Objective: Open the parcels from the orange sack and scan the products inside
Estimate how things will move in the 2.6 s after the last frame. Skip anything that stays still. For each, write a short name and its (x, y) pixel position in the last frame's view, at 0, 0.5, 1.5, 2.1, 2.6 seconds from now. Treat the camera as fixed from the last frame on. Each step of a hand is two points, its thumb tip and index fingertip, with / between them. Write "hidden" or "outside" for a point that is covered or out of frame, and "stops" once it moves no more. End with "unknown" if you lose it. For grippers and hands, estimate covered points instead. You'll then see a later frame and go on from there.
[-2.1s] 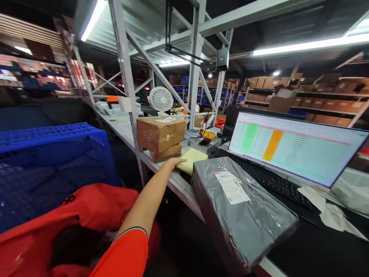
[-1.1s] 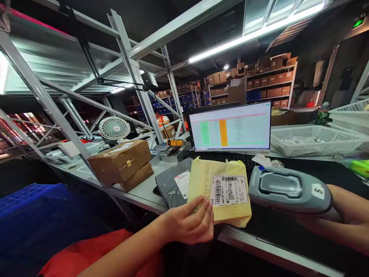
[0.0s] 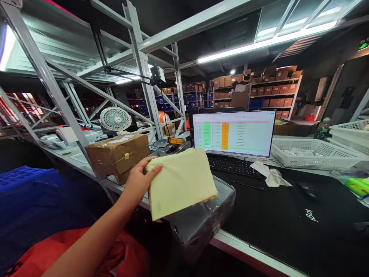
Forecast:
yellow plastic mailer: (181, 183) (192, 185) stops
black utility knife: (249, 185) (249, 185) (204, 178) (252, 162) hidden
left hand: (164, 166)/(160, 161) (183, 194)/(184, 182) (172, 181)/(172, 170) (179, 182)/(180, 169) (188, 186)/(187, 185)

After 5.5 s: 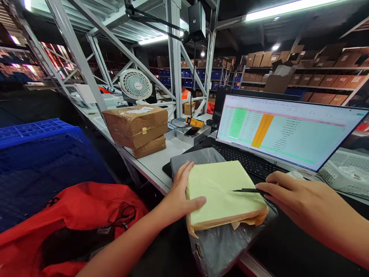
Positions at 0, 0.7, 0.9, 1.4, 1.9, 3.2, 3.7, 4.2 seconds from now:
yellow plastic mailer: (224, 194) (222, 194) (226, 194) (231, 190) (230, 188) (222, 218) (213, 209) (205, 184)
pale blue product box: hidden hidden hidden hidden (223, 174) (238, 195) (239, 190) (240, 164)
black utility knife: hidden (242, 189) (242, 173) (244, 167) (294, 207) hidden hidden (331, 257)
left hand: (207, 199)/(193, 164) (205, 202)/(194, 164) (206, 202)/(195, 163) (226, 217)/(231, 185) (225, 180)/(215, 192) (214, 218)/(193, 196) (196, 176)/(180, 181) unknown

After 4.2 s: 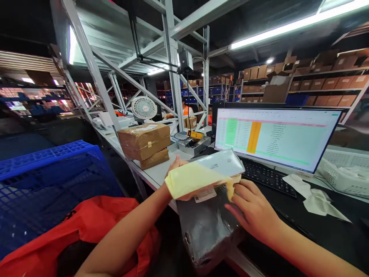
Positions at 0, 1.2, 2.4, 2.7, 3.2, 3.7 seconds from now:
yellow plastic mailer: (193, 182) (188, 190) (215, 185) (202, 193) (200, 212) (209, 191)
pale blue product box: (222, 164) (218, 175) (236, 169) (238, 192) (245, 207) (260, 164)
right hand: (231, 206)/(231, 202) (223, 191)/(205, 166) (237, 177)/(243, 151) (245, 208)/(245, 173) (265, 223)/(257, 191) (281, 186)/(297, 170)

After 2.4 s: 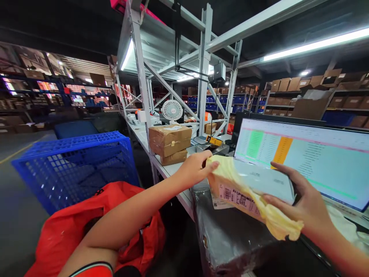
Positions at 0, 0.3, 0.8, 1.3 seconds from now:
yellow plastic mailer: (239, 194) (226, 198) (221, 217) (232, 199)
pale blue product box: (262, 182) (264, 206) (271, 224) (291, 182)
left hand: (218, 162)/(209, 164) (204, 181)/(194, 189) (194, 218)/(185, 226) (192, 182)/(190, 188)
right hand: (264, 191)/(271, 165) (271, 225)/(274, 188) (294, 248)/(287, 211) (318, 212)/(341, 197)

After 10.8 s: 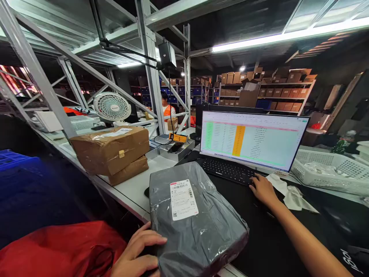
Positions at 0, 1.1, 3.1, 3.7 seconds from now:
grey plastic-wrapped parcel: (193, 217) (193, 222) (195, 221) (179, 220)
left hand: (156, 256)/(160, 269) (159, 244)/(170, 240) (169, 243)/(160, 266) (157, 260)/outside
right hand: (252, 184)/(251, 179) (303, 206)/(301, 198) outside outside/(207, 261)

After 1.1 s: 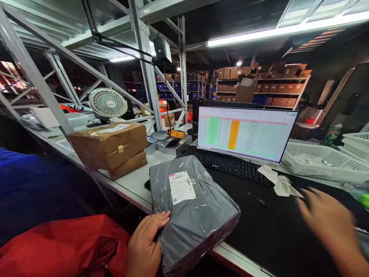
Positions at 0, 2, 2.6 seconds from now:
grey plastic-wrapped parcel: (191, 206) (193, 205) (179, 205)
left hand: (161, 225)/(170, 221) (170, 224)/(163, 242) (159, 238)/(151, 260)
right hand: (290, 192)/(289, 186) (242, 268)/(218, 252) (188, 262)/(203, 238)

